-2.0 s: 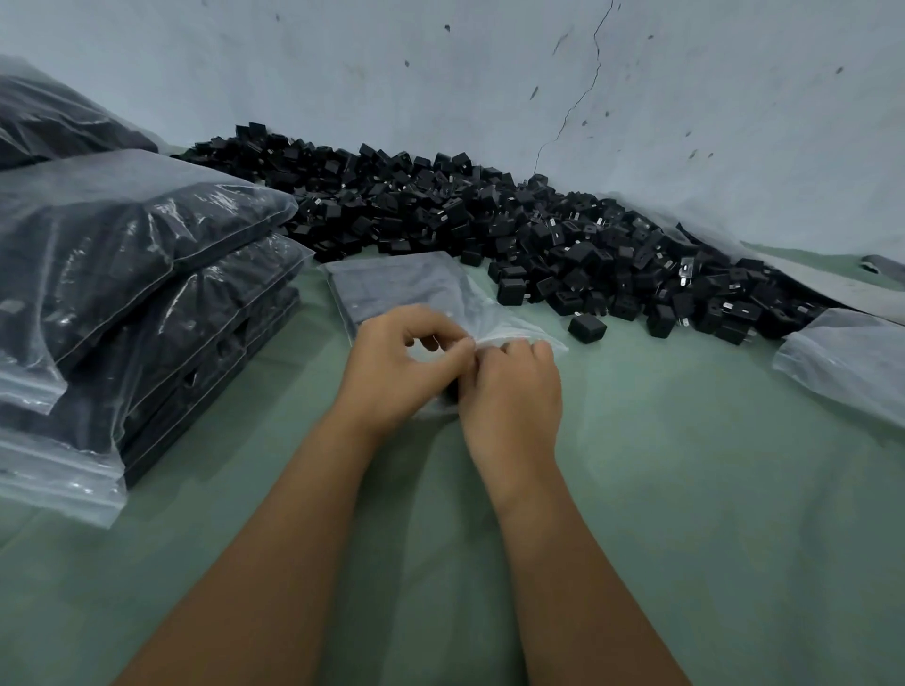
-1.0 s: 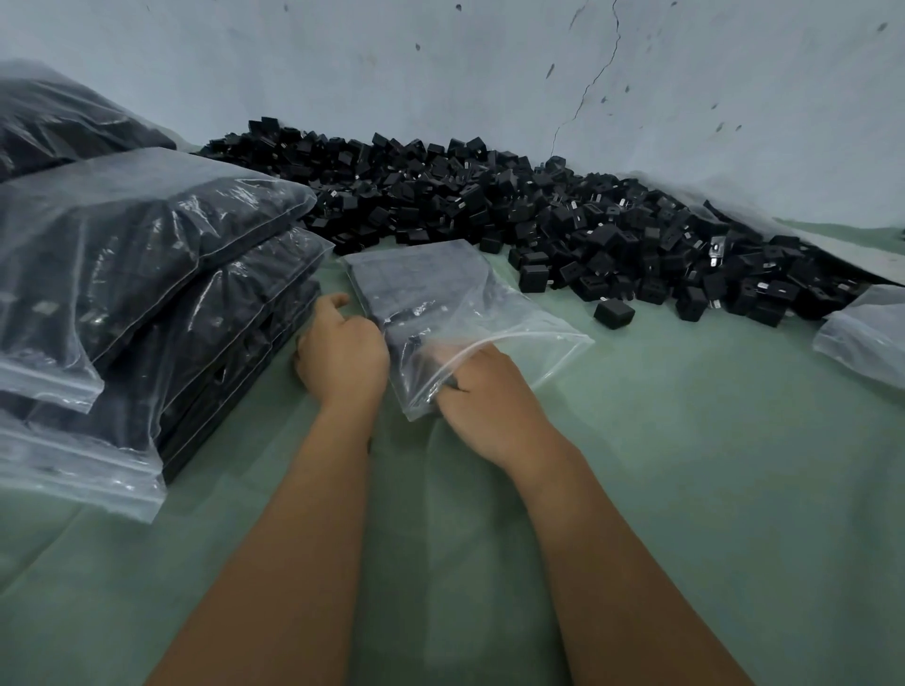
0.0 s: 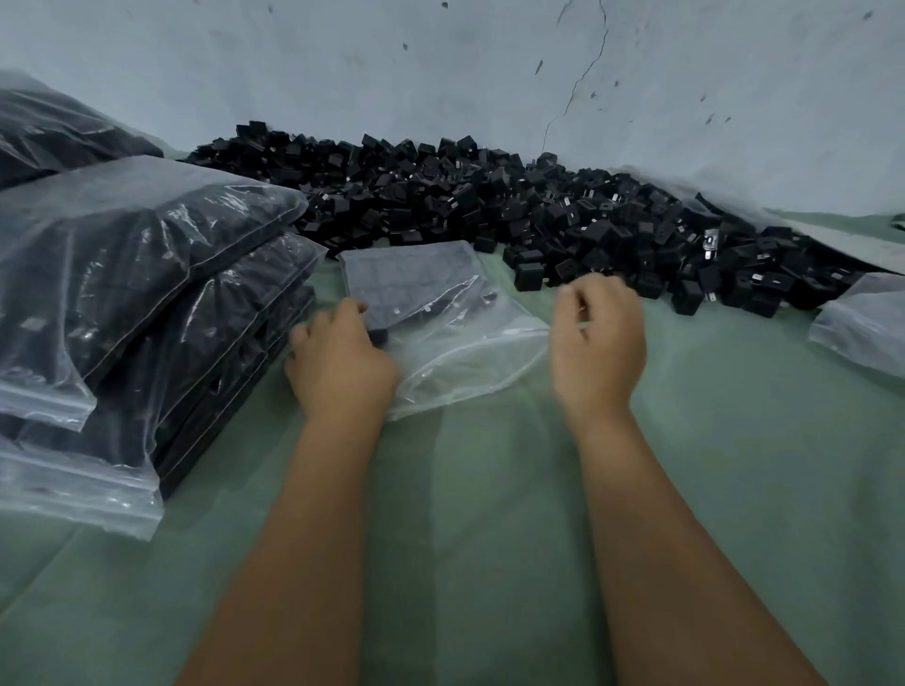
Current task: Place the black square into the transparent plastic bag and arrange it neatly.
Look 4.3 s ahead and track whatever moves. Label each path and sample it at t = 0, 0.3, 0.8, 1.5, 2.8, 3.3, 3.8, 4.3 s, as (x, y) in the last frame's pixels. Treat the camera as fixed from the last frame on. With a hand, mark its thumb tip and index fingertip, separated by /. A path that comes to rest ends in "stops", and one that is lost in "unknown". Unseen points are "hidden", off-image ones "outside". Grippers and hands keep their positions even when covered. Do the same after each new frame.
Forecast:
transparent zip bag: (431, 318) (435, 318) (434, 318) (423, 302) (432, 320) stops
black cube adapter: (612, 307) (612, 306) (598, 315) (446, 316) (393, 357) (391, 357) hidden hidden
left hand: (364, 352)/(359, 304) (483, 342)/(486, 324) (476, 369)/(487, 355) (405, 320)/(421, 319) (360, 334)/(360, 311) (358, 336)/(365, 303) (374, 331)/(390, 308) (375, 339)/(401, 327)
right hand: (573, 292)/(561, 311) (585, 332)/(583, 296) (589, 320)/(591, 289) (477, 361)/(444, 313) (411, 373)/(396, 368) (413, 381)/(400, 337) (407, 386)/(397, 368) (548, 317)/(546, 342)

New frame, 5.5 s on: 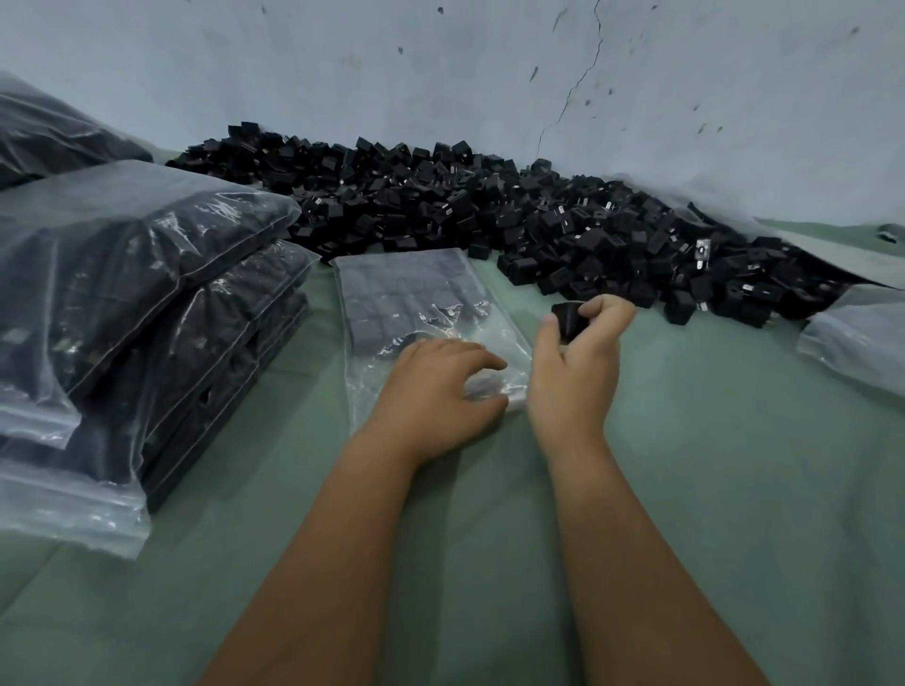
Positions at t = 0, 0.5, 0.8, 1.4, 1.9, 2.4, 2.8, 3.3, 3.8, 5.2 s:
black cube adapter: (570, 321) (457, 370) (457, 375) (456, 373) (436, 376) (412, 356) (410, 359) (409, 357) (402, 349) hidden
black cube adapter: (554, 280) (554, 280) (554, 280) (554, 280) (554, 280) (554, 280) (554, 280) (554, 280) (554, 280) (551, 337)
left hand: (503, 394)/(504, 360) (435, 354)/(449, 357) (430, 335)/(442, 337) (298, 294)/(340, 289) (380, 311)/(406, 299) (393, 321)/(413, 316) (395, 328)/(415, 321) (407, 334)/(425, 321) (416, 346)/(433, 333) (483, 395)/(492, 363)
right hand: (551, 314)/(578, 312) (449, 372)/(446, 339) (463, 388)/(446, 354) (455, 374)/(457, 346) (437, 393)/(453, 410) (415, 379)/(420, 341) (416, 376)/(419, 352) (426, 373)/(444, 396) (608, 291)/(590, 295) (510, 338)/(539, 313)

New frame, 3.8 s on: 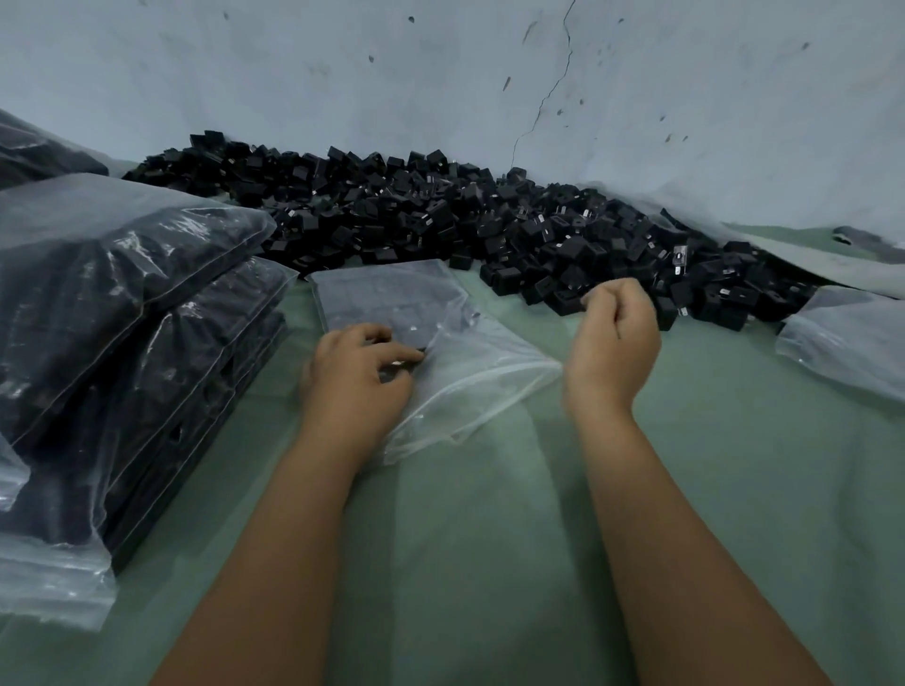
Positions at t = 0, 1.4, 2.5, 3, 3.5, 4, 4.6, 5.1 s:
black cube adapter: (539, 289) (547, 352) (452, 381) (469, 382) (448, 377) (428, 371) hidden hidden
left hand: (403, 364)/(420, 349) (477, 414)/(484, 379) (341, 312)/(384, 315) (357, 323)/(384, 322) (381, 334)/(391, 312) (390, 348)/(394, 317) (447, 347)/(462, 321) (480, 330)/(474, 289)
right hand: (600, 302)/(582, 307) (503, 354)/(533, 328) (457, 391)/(453, 369) (459, 413)/(446, 396) (449, 393)/(466, 423) (434, 389)/(432, 381) (576, 355)/(555, 347) (509, 243)/(527, 208)

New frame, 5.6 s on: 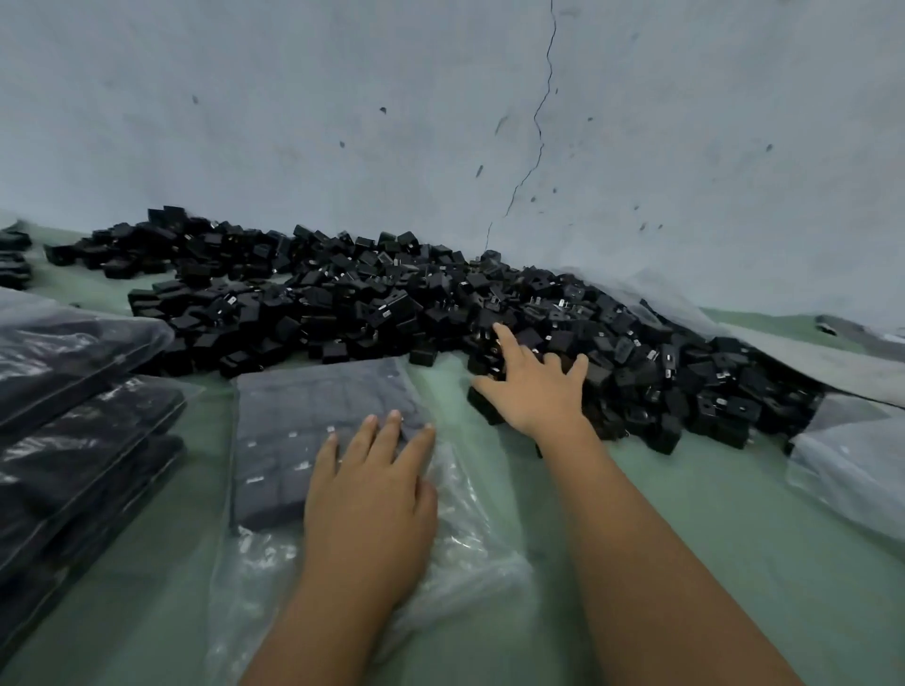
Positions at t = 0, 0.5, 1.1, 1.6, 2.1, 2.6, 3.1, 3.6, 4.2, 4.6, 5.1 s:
transparent zip bag: (346, 488) (341, 497) (342, 497) (333, 509) (329, 512) (329, 529) (337, 528) (338, 500) (338, 493) (335, 484) (340, 481)
black cube adapter: hidden (565, 526) (567, 547) outside outside (392, 664) (372, 682) (384, 668) (411, 605) (424, 579) (404, 538)
handful of black cube adapters: (537, 385) (650, 503) (670, 575) stops
left hand: (425, 458)/(427, 399) (413, 476)/(444, 455) (407, 536)/(428, 502) (406, 579)/(417, 538) (395, 523)/(418, 518) (365, 513)/(400, 515) (233, 469)/(275, 470) (345, 495)/(363, 461) (374, 499)/(394, 466) (375, 498)/(396, 472) (379, 497)/(406, 481)
right hand: (476, 369)/(495, 330) (538, 487)/(541, 459) (540, 515)/(568, 472) (475, 582)/(457, 517) (397, 617)/(392, 591) (398, 615)/(403, 595) (385, 626)/(382, 584) (332, 624)/(383, 609) (364, 618)/(394, 613) (370, 605)/(409, 594) (360, 589)/(375, 507)

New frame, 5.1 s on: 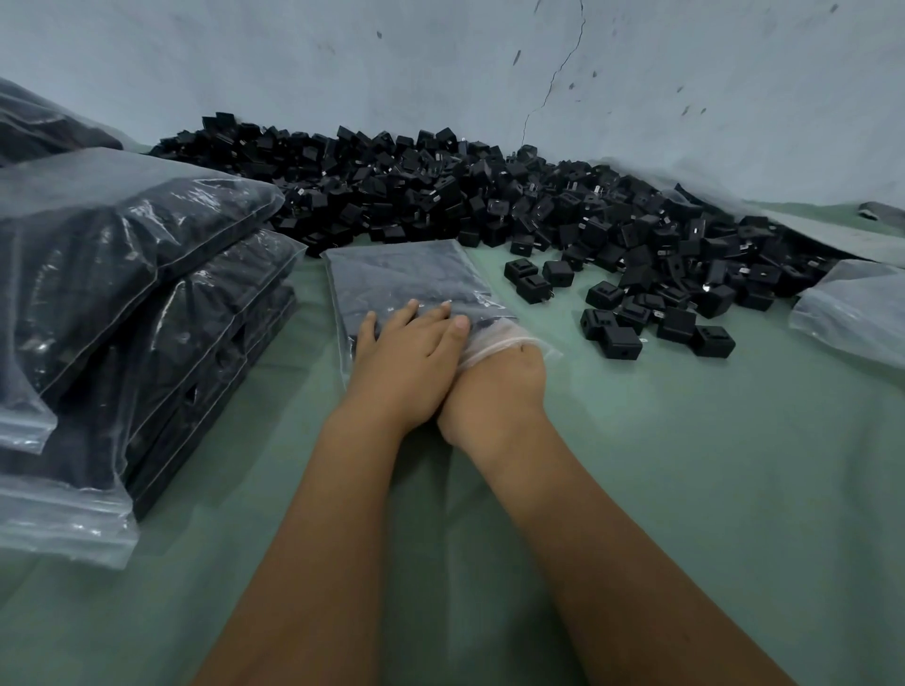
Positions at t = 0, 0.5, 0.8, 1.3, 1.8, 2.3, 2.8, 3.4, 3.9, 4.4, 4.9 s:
transparent zip bag: (421, 308) (419, 307) (422, 321) (432, 331) (447, 312) (455, 304) (453, 309) (452, 299) (453, 309) (453, 310) (444, 310)
black cube adapter: (482, 315) (487, 319) (491, 322) (499, 330) (499, 330) (499, 330) (499, 330) hidden hidden hidden hidden
black cube adapter: (621, 342) (621, 342) (621, 342) (621, 342) (621, 342) (619, 329) (618, 316) (469, 347) (451, 363) (402, 362) (393, 336)
left hand: (455, 312)/(469, 314) (447, 311)/(467, 309) (440, 310)/(457, 316) (414, 345)/(393, 298) (430, 325)/(410, 283) (446, 324)/(446, 285) (491, 359)/(500, 330) (453, 301)/(457, 308) (335, 310)/(358, 314) (362, 324)/(365, 334) (394, 326)/(370, 304)
right hand: (442, 378)/(446, 333) (463, 360)/(458, 364) (527, 310)/(519, 320) (500, 329)/(488, 354) (498, 335)/(492, 312) (605, 337)/(613, 296) (604, 328)/(628, 299) (463, 351)/(473, 337) (433, 363)/(437, 362) (395, 379)/(392, 357) (539, 289)/(523, 306)

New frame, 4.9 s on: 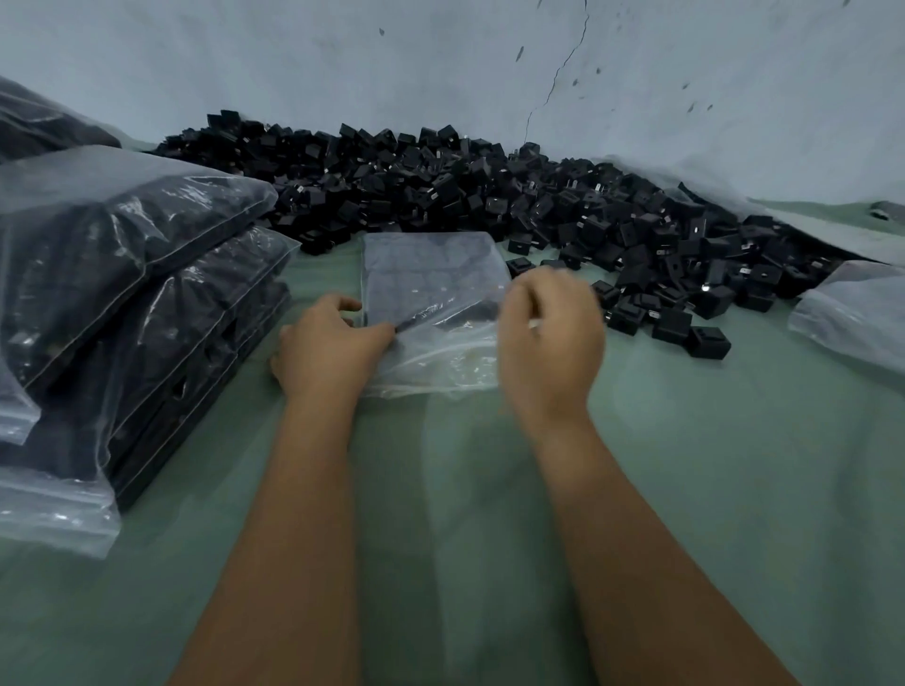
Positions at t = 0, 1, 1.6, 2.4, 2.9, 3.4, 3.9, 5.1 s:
black cube adapter: (585, 317) (584, 307) (450, 327) (446, 353) (431, 349) (410, 344) (410, 332) (412, 330)
black cube adapter: (625, 317) (625, 317) (625, 317) (625, 317) (625, 317) (625, 317) (625, 317) (486, 356)
left hand: (384, 324)/(362, 301) (463, 378)/(448, 317) (425, 312)/(425, 313) (374, 314)/(372, 288) (383, 320)/(379, 294) (376, 319)/(380, 293) (412, 326)/(417, 310) (445, 333)/(445, 315)
right hand: (524, 288)/(509, 304) (567, 303)/(591, 286) (453, 311)/(464, 312) (449, 357)/(449, 355) (445, 374)/(438, 369) (426, 379)/(428, 376) (418, 370)/(428, 377) (460, 342)/(468, 322)

